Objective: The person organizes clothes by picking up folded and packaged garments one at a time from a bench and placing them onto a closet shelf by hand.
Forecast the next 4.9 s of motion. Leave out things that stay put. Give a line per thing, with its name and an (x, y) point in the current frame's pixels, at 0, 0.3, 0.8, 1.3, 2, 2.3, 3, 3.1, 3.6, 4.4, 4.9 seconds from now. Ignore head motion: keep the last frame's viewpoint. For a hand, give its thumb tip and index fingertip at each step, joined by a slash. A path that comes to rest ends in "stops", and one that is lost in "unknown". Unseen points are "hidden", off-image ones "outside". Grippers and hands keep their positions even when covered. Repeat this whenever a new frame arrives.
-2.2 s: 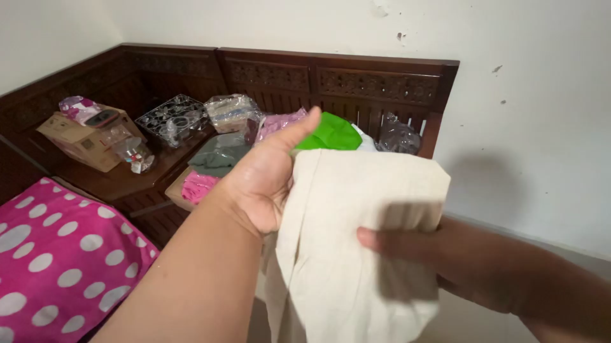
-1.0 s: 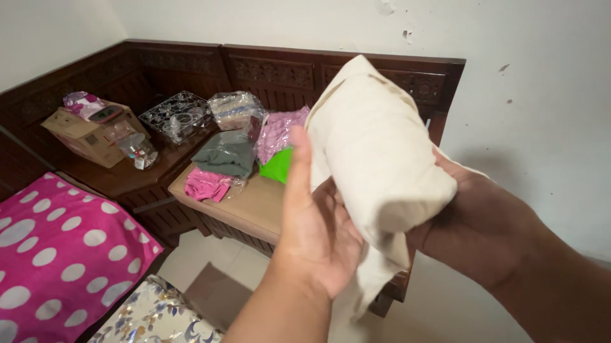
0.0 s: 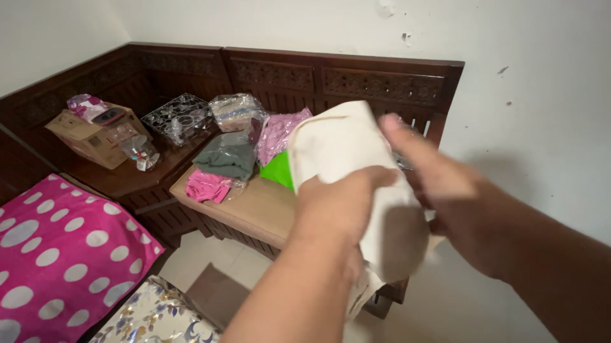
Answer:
cream folded garment: (361, 181) (397, 177) (451, 167) (425, 193) (385, 191) (403, 203) (393, 215) (389, 221) (375, 193) (377, 228) (330, 242)
left hand: (387, 168)/(361, 165) (379, 139)/(403, 141) (346, 161)/(384, 185) (338, 171)/(383, 175) (354, 143)/(361, 169) (346, 155)/(361, 173) (307, 187)/(364, 196) (311, 191)/(357, 194) (323, 183)/(350, 188) (304, 194)/(337, 207) (268, 216)/(273, 233)
right hand: (395, 137)/(390, 160) (401, 144)/(390, 178) (491, 140)/(452, 167) (490, 151)/(433, 165) (377, 181)/(376, 177) (447, 200)/(420, 203) (482, 197)/(447, 198) (478, 194)/(450, 201) (445, 151)/(368, 172) (419, 222)/(405, 227) (359, 191)/(363, 204)

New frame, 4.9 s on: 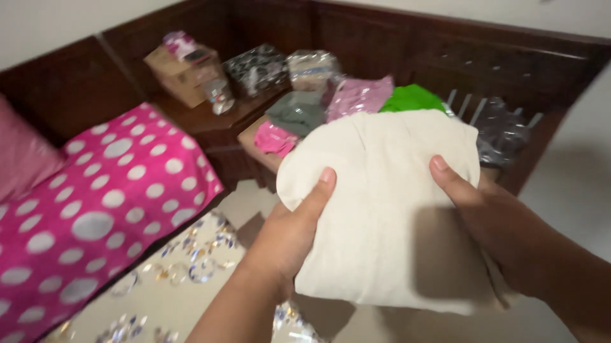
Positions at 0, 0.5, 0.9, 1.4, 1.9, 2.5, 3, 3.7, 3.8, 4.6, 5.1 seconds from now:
cream folded garment: (387, 210) (268, 193) outside hidden hidden hidden hidden hidden hidden hidden hidden
left hand: (330, 166)/(329, 189) (142, 217)/(177, 205) outside unknown
right hand: (433, 162)/(430, 180) (298, 126)/(279, 149) (110, 239)/(108, 269) outside unknown

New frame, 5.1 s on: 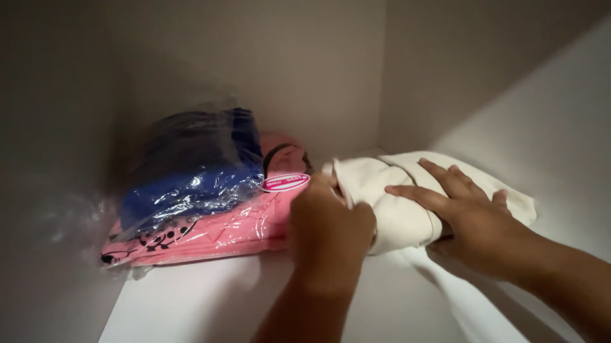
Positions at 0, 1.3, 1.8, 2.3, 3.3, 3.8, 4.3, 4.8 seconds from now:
cream folded garment: (420, 195) (395, 136) (395, 136) (395, 136) hidden hidden hidden hidden
left hand: (356, 207)/(342, 195) (352, 191)/(334, 156) (365, 271)/(358, 191) outside unknown
right hand: (431, 254)/(389, 193) (363, 237)/(362, 199) (369, 293)/(364, 218) outside/(284, 296) unknown

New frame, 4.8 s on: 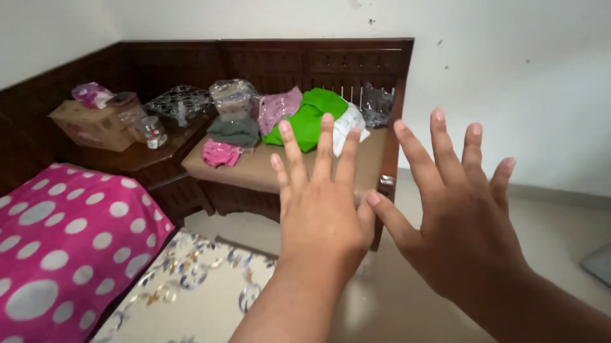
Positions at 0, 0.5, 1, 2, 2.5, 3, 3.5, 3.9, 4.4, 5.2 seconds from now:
mauve pink garment in clear plastic: (279, 109) (279, 109) (279, 109) (279, 109) (295, 121) (297, 121) (314, 116) (329, 116) (282, 125) (103, 340)
left hand: (367, 197)/(352, 125) (344, 119)/(329, 75) (324, 107)/(306, 78) (286, 153)/(279, 135) (284, 165)/(278, 147) (274, 142)/(269, 133) (282, 97)/(278, 97) (264, 82)/(271, 90) (247, 126)/(227, 123) outside
right hand: (375, 207)/(405, 125) (360, 115)/(377, 66) (335, 99)/(337, 63) (315, 153)/(310, 138) (315, 128)/(320, 127) (317, 105)/(319, 105) (332, 115)/(339, 114) (339, 83)/(337, 89) (291, 64)/(275, 83) (31, 264)/(23, 308)

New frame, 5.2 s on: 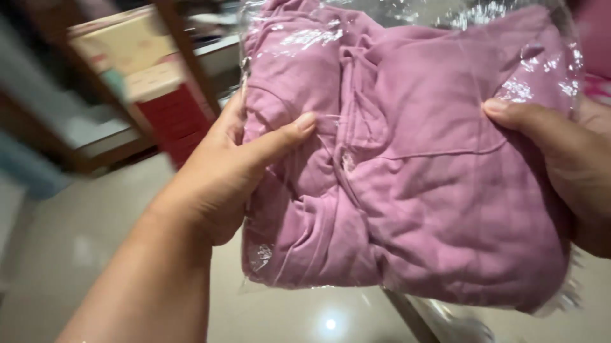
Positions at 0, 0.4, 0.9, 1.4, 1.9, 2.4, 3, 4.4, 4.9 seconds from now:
mauve pink garment in clear plastic: (406, 157) (225, 116) (123, 50) (117, 3) outside outside outside outside outside
left hand: (303, 128)/(289, 82) (152, 122)/(133, 90) (66, 67)/(48, 46) (92, 13)/outside (105, 11)/outside (106, 1)/outside outside/(126, 10) outside outside
right hand: (492, 106)/(463, 120) (302, 69)/(298, 55) (211, 20)/(213, 8) (196, 2)/(202, 2) (196, 1)/outside outside (232, 0)/outside outside outside

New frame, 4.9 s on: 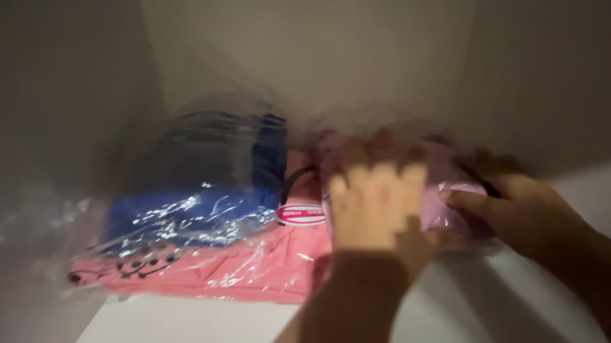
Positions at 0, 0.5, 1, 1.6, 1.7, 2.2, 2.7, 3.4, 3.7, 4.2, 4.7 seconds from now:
mauve pink garment in clear plastic: (415, 191) (423, 185) (548, 139) (548, 139) (548, 139) hidden hidden hidden hidden hidden hidden
left hand: (447, 233)/(415, 157) (473, 284)/(417, 188) (491, 296)/(437, 154) (486, 337)/(408, 152) (478, 338)/(399, 148) outside unknown
right hand: (448, 195)/(465, 177) (465, 196)/(492, 203) (552, 240)/(579, 166) (517, 338)/(592, 198) (500, 326)/(586, 194) outside/(231, 291) unknown

